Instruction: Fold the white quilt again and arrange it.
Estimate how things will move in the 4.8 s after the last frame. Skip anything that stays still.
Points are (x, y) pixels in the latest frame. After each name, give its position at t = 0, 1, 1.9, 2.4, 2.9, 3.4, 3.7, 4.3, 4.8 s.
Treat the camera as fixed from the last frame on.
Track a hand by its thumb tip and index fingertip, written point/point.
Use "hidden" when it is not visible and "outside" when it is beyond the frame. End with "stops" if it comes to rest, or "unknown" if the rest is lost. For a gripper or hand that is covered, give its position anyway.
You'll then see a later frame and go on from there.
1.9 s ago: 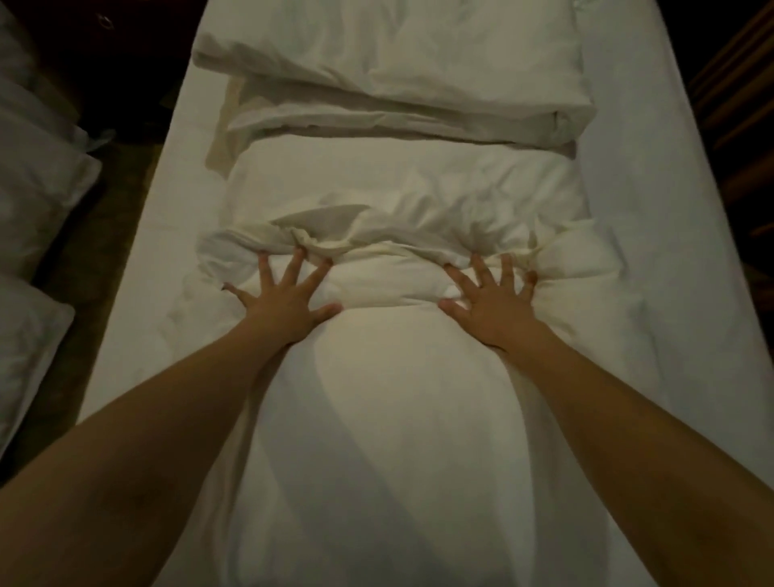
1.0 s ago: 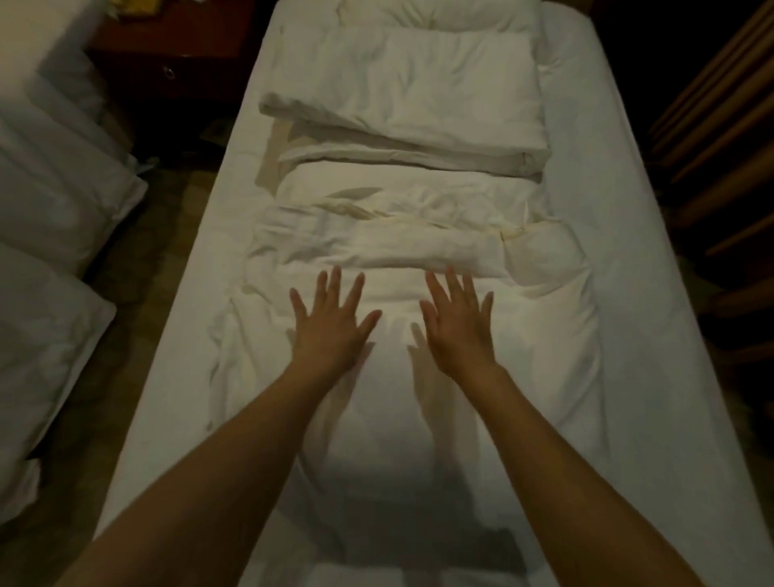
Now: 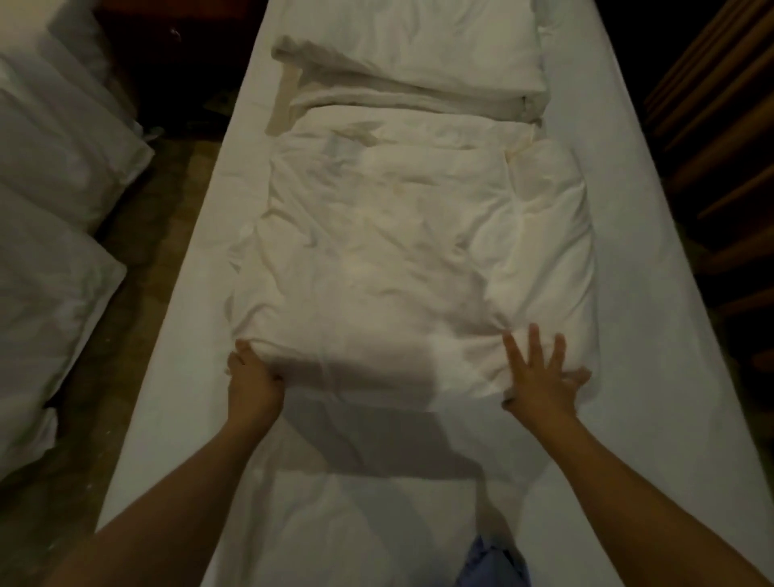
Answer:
white quilt: (411, 212) (426, 213) (425, 215) (433, 215) (425, 225) (418, 232) (426, 210) stops
left hand: (276, 375)/(242, 346) (215, 378)/(226, 352) (317, 309)/(218, 335) (267, 274)/(233, 302) (416, 279)/(391, 234) (399, 293)/(384, 257) (370, 323)/(347, 287) (169, 442)/(151, 394) outside
right hand: (495, 396)/(509, 330) (550, 362)/(529, 347) (549, 359)/(582, 359) (620, 306)/(610, 342) (476, 263)/(490, 231) (450, 284)/(453, 254) (461, 330)/(472, 301) (299, 442)/(327, 392) (63, 380)/(129, 338)

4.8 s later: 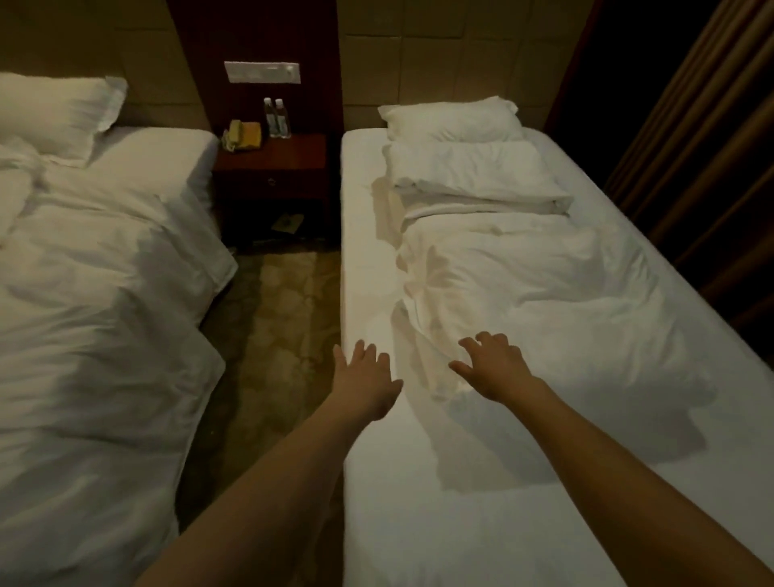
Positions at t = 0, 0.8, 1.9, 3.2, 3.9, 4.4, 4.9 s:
white quilt: (520, 272) (520, 272) (495, 236) (481, 254) (479, 288) (496, 302) (492, 302)
left hand: (401, 371)/(384, 345) (397, 178)/(391, 171) (437, 148)/(432, 143) (448, 158)/(443, 157) (450, 132)/(454, 132) (456, 156)/(462, 156) (472, 179)/(477, 180)
right hand: (450, 359)/(462, 339) (431, 196)/(446, 192) (432, 147)/(441, 142) (470, 156)/(474, 156) (502, 127)/(506, 132) (531, 159)/(526, 160) (548, 190)/(538, 185)

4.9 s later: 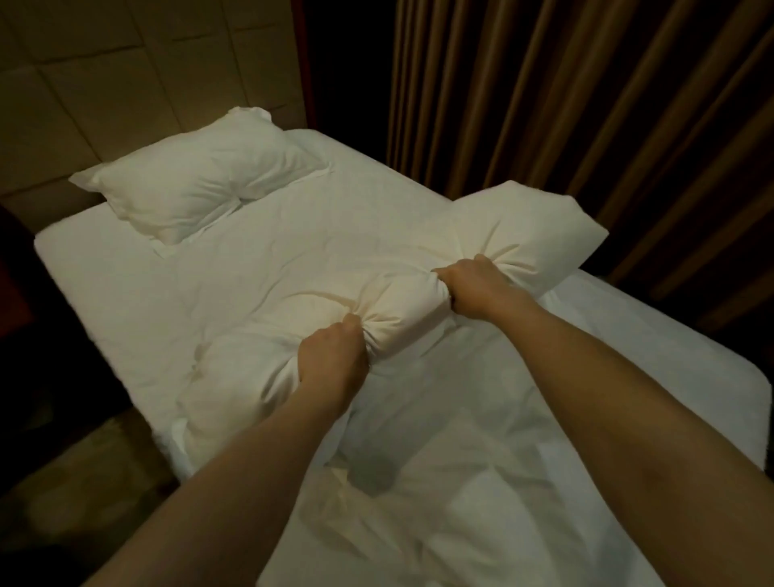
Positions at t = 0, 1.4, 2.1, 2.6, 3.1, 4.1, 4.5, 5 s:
white quilt: (411, 387) (615, 405) (633, 417) (587, 442) (547, 422) (536, 428) (535, 425) (552, 420)
left hand: (349, 333)/(351, 323) (664, 431)/(629, 412) (684, 494)/(644, 475) outside (659, 564)/(633, 548) (556, 501)/(494, 514) (535, 475)/(482, 485) (551, 546)/(506, 558)
right hand: (450, 288)/(427, 280) (654, 331)/(621, 322) (700, 373)/(669, 364) (765, 521)/(757, 512) (681, 457)/(669, 459) (614, 350)/(597, 322) (596, 335)/(582, 309) (588, 404)/(558, 375)

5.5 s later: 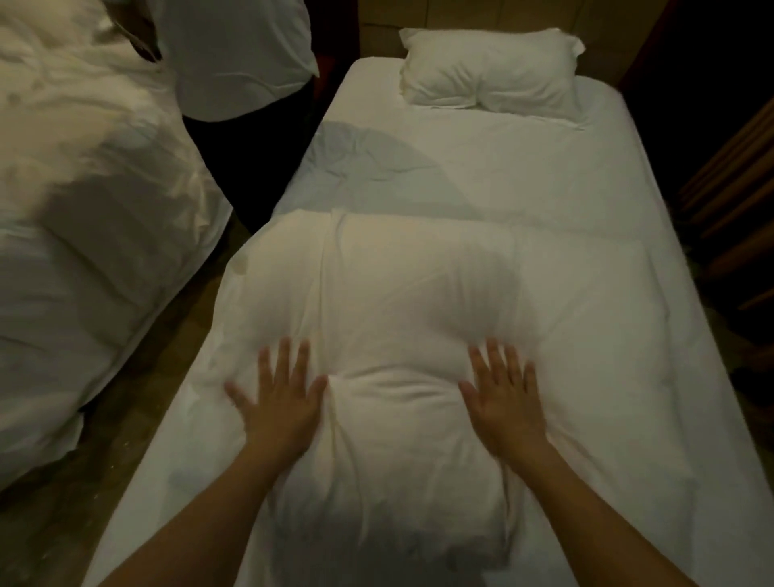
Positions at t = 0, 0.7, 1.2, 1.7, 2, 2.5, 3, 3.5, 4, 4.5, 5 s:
white quilt: (447, 381) (447, 381) (424, 384) (412, 385) (414, 378) (403, 372) (390, 377) (378, 376) (401, 357) (433, 311) (433, 306)
left hand: (321, 372)/(297, 336) (237, 344)/(234, 350) (232, 347)/(216, 357) (214, 341)/(209, 351) (249, 334)/(225, 349) (238, 321)/(225, 331) (223, 317)/(214, 323) (182, 339)/(182, 346) (276, 242)/(267, 238) (336, 249)/(331, 230) (322, 230)/(314, 235)
right hand: (457, 375)/(470, 347) (447, 375)/(469, 352) (195, 390)/(224, 374) (204, 380)/(212, 376) (203, 394)/(246, 379) (181, 408)/(195, 400) (181, 416)/(190, 413) (166, 439)/(174, 427) (296, 299)/(299, 299) (371, 257)/(387, 243) (378, 231)/(388, 219)

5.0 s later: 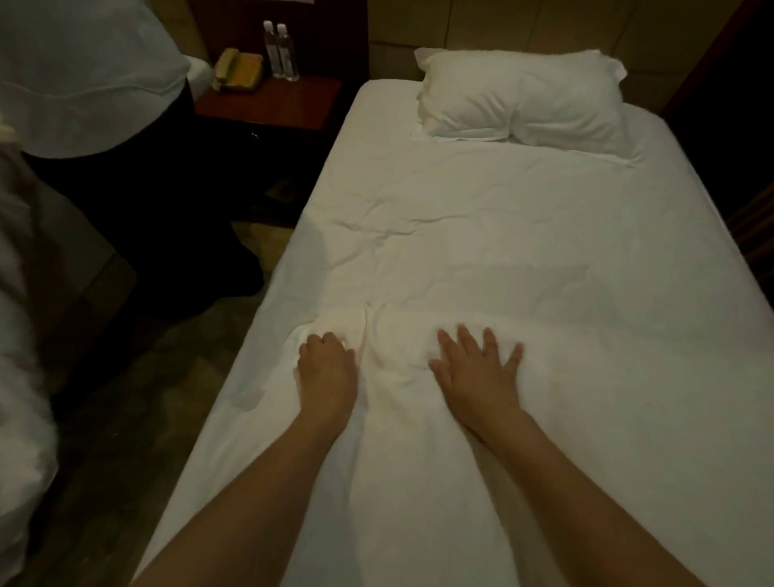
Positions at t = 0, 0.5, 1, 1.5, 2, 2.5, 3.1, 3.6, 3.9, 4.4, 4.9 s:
white quilt: (508, 460) (474, 423) (454, 409) (466, 472) (466, 472) (466, 472) (466, 472) (466, 472) (467, 468) (490, 453) (467, 439)
left hand: (345, 344)/(333, 347) (304, 339)/(308, 347) (265, 299)/(267, 308) (265, 319)/(262, 303) (357, 333)/(341, 302) (438, 433)/(414, 377) outside outside outside outside outside
right hand: (430, 357)/(439, 328) (320, 319)/(344, 311) (299, 265)/(291, 266) (373, 261)/(380, 235) (557, 311)/(567, 278) outside outside outside outside outside outside

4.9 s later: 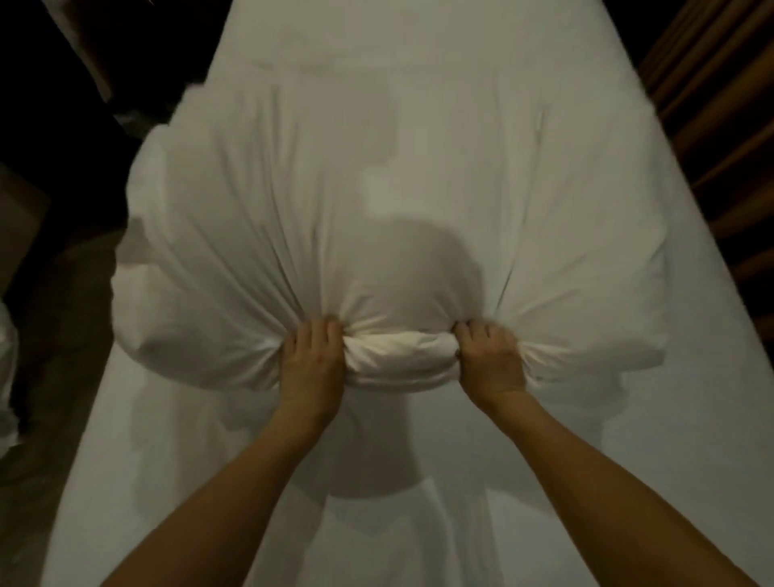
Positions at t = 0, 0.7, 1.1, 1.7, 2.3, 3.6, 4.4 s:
white quilt: (393, 236) (267, 284) (247, 385) (236, 299) (247, 76) outside outside
left hand: (329, 357)/(330, 340) outside outside outside outside outside outside
right hand: (466, 348)/(463, 341) (30, 84)/(70, 12) outside/(39, 348) (55, 109)/(100, 89) outside outside outside

